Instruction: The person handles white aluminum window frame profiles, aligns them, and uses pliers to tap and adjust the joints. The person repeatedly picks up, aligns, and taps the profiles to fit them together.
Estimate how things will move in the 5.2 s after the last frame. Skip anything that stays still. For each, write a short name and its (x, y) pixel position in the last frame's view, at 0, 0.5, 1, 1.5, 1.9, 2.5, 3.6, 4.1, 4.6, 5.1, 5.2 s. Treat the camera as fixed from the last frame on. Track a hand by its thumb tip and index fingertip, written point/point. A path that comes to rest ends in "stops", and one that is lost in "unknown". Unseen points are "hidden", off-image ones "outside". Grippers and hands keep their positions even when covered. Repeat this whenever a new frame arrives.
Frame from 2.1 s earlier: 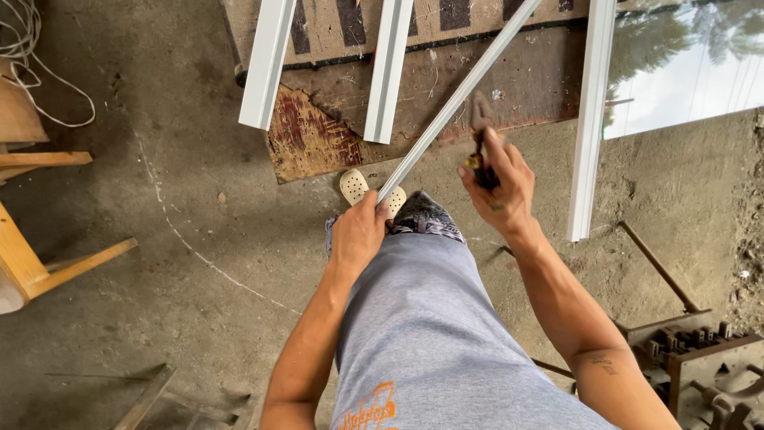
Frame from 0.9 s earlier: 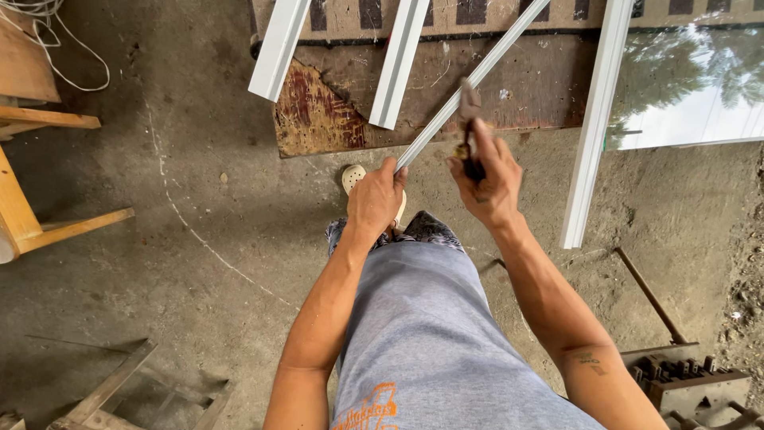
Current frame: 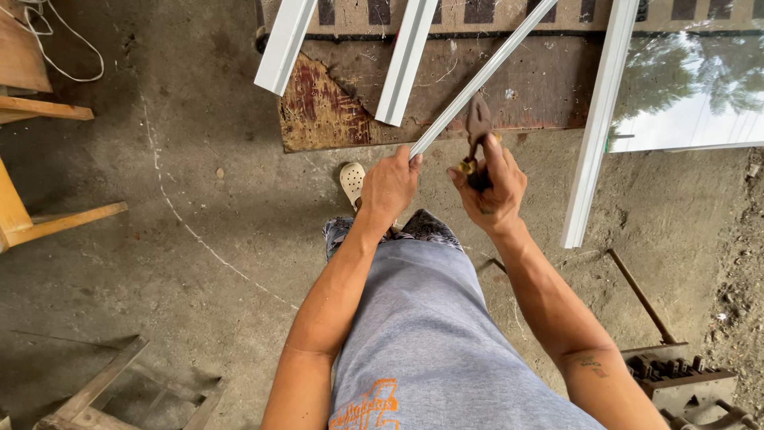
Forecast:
thin white aluminum profile: (492, 66) (507, 56) (302, 79) (397, 175) (390, 178) (381, 185) (364, 192) (382, 182) (517, 171) (716, 147) (724, 157)
pliers with yellow and black handles: (477, 143) (486, 140) (468, 172) (535, 155) (464, 145) (481, 134) (477, 137) (550, 31) (564, 47) stops
long wide white aluminum profile: (600, 117) (600, 117) (600, 117) (600, 117) (600, 117) (600, 117) (600, 117) (600, 117) (600, 117) (600, 117) (712, 96)
left hand: (419, 156)/(405, 164) (438, 180)/(436, 176) (373, 156)/(373, 100) (384, 193)/(367, 200) (383, 192)/(362, 197) (375, 200)/(355, 207) (358, 207)/(339, 213) (354, 209)/(363, 237) (482, 191)/(481, 233) (555, 191)/(545, 179) (571, 206)/(557, 184)
right hand: (449, 166)/(484, 137) (458, 165)/(478, 141) (470, 208)/(472, 174) (507, 162)/(564, 123) (463, 165)/(484, 127) (479, 151)/(501, 111) (472, 155)/(489, 115) (529, 73)/(574, 28) (549, 193)/(537, 177) (695, 223)/(675, 211) (713, 224)/(689, 212)

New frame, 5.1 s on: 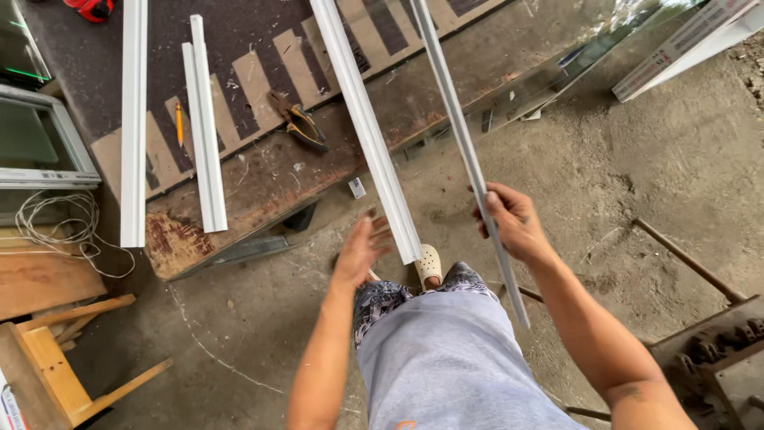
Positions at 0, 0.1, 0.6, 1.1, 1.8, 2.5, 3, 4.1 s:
thin white aluminum profile: (460, 129) (455, 137) (276, 170) (152, 341) (100, 366) (107, 358) (99, 372) outside
long wide white aluminum profile: (359, 107) (365, 111) (192, 213) (59, 391) outside outside (47, 424) (50, 316)
left hand: (368, 222)/(376, 211) (392, 227)/(386, 211) (239, 415)/(225, 345) outside outside outside outside outside
right hand: (489, 196)/(474, 192) (490, 192)/(470, 191) (376, 217)/(358, 212) (153, 283)/(136, 298) (96, 208)/(94, 219) (127, 188)/(121, 197) (129, 224)/(116, 228) (32, 214)/(8, 227)

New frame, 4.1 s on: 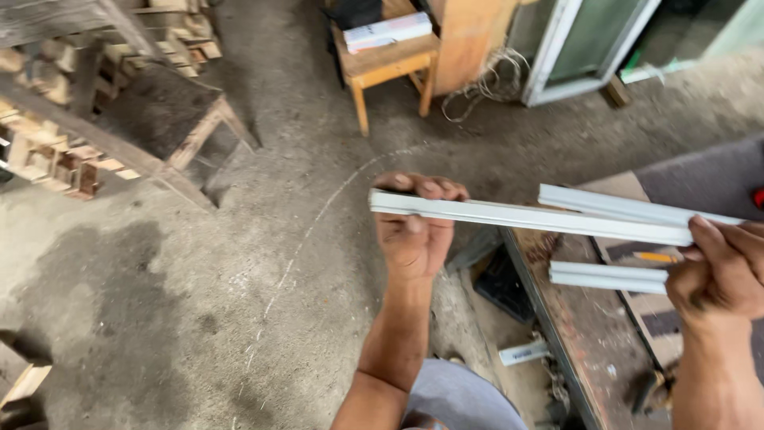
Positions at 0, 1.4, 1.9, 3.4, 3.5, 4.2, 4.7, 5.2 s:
thin white aluminum profile: (573, 225) (607, 228) (606, 225) (594, 243) (584, 242) (555, 249) (521, 246) (513, 250)
long wide white aluminum profile: (597, 225) (678, 229) (672, 223) (706, 245) (697, 243) (696, 253) (681, 255) (679, 259)
left hand: (415, 224)/(405, 184) (455, 233)/(446, 210) (455, 236)/(446, 210) (497, 258)/(488, 234) (516, 263)/(506, 233) (526, 268)/(513, 241) (552, 268)/(542, 243) (563, 276)/(550, 245)
right hand: (700, 241)/(698, 230) (491, 236)/(493, 214) (533, 233)/(551, 208) (569, 245)/(586, 234) (563, 244)/(576, 234) (607, 248)/(616, 245) (605, 263)/(626, 239) (626, 255)/(640, 249)

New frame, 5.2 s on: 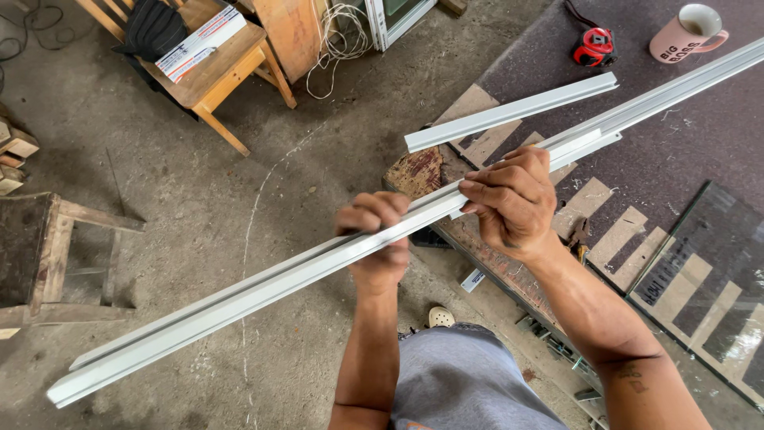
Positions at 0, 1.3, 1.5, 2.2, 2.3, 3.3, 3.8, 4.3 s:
thin white aluminum profile: (352, 253) (333, 266) (332, 275) (349, 269) (344, 267) (307, 298) (291, 311) (293, 314)
long wide white aluminum profile: (489, 185) (480, 200) (487, 201) (497, 193) (492, 193) (327, 292) (312, 306) (318, 309)
left hand: (405, 255)/(381, 231) (457, 235)/(437, 217) (454, 246)/(435, 226) (451, 252)/(430, 229) (449, 250)/(429, 228) (148, 376)/(143, 362) (152, 379)/(144, 363) (172, 380)/(160, 368)
right hand: (453, 200)/(461, 189) (478, 210)/(487, 184) (500, 203)/(506, 179) (531, 188)/(543, 168) (534, 185)/(544, 172) unknown

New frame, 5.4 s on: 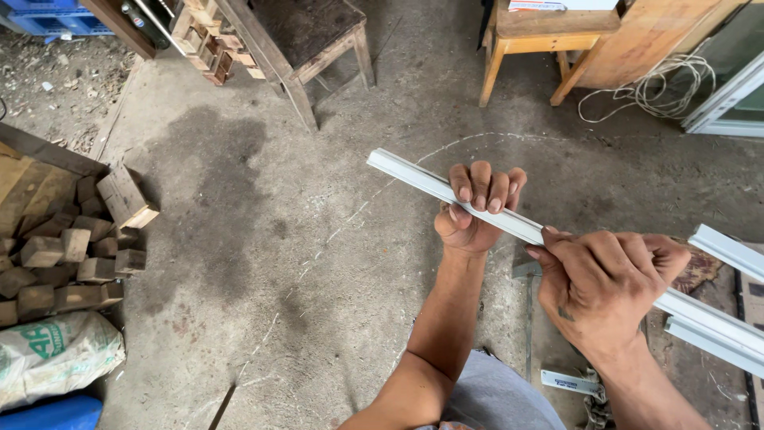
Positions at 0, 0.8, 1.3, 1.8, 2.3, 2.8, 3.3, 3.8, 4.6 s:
thin white aluminum profile: (585, 251) (615, 252) (608, 247) (613, 246) (640, 251) outside outside outside outside
long wide white aluminum profile: (621, 272) (670, 268) (654, 260) (650, 265) (631, 265) (735, 346) (676, 323) stops
left hand: (464, 221)/(460, 203) (465, 207)/(460, 189) (465, 204)/(462, 187) (456, 196)/(463, 173) (458, 201)/(478, 169) (560, 274)/(565, 271) (587, 331)/(591, 327) (636, 381)/(628, 369) (631, 381)/(617, 369)
right hand: (537, 242)/(550, 245) (573, 251)/(574, 241) (563, 243)/(578, 234) (591, 263)/(617, 241) (657, 248)/(656, 249) outside outside outside outside

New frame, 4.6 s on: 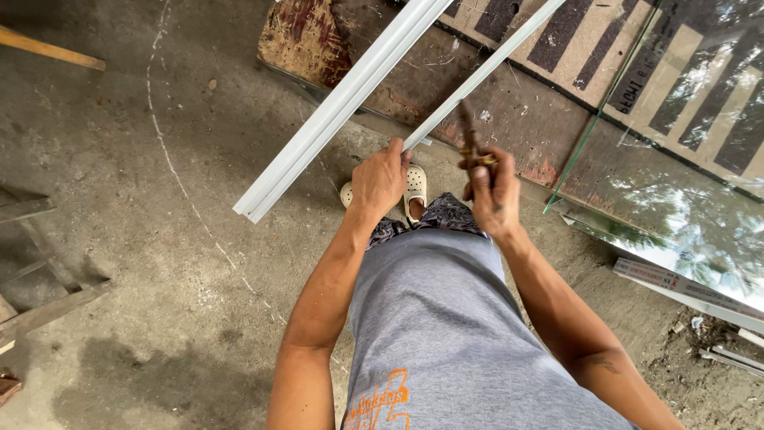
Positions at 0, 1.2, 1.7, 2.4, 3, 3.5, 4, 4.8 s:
thin white aluminum profile: (501, 54) (499, 56) (479, 79) (502, 61) (501, 57) (511, 45) (505, 55) (500, 53)
pliers with yellow and black handles: (472, 146) (468, 139) (487, 149) (462, 152) (474, 138) (498, 130) (474, 134) (518, 125)
left hand: (409, 151)/(397, 154) (409, 151)/(399, 157) (391, 136)/(414, 151) (420, 151)/(415, 145) (423, 146)/(418, 149) (426, 143)/(420, 143) (419, 149)/(411, 153) (410, 150)/(402, 146)
right hand: (485, 162)/(486, 152) (467, 155)/(480, 146) (479, 172)/(488, 163) (465, 170)/(476, 160) (472, 161)/(487, 149) (491, 155)/(505, 144) (484, 147)/(492, 134) (507, 153)/(534, 126)

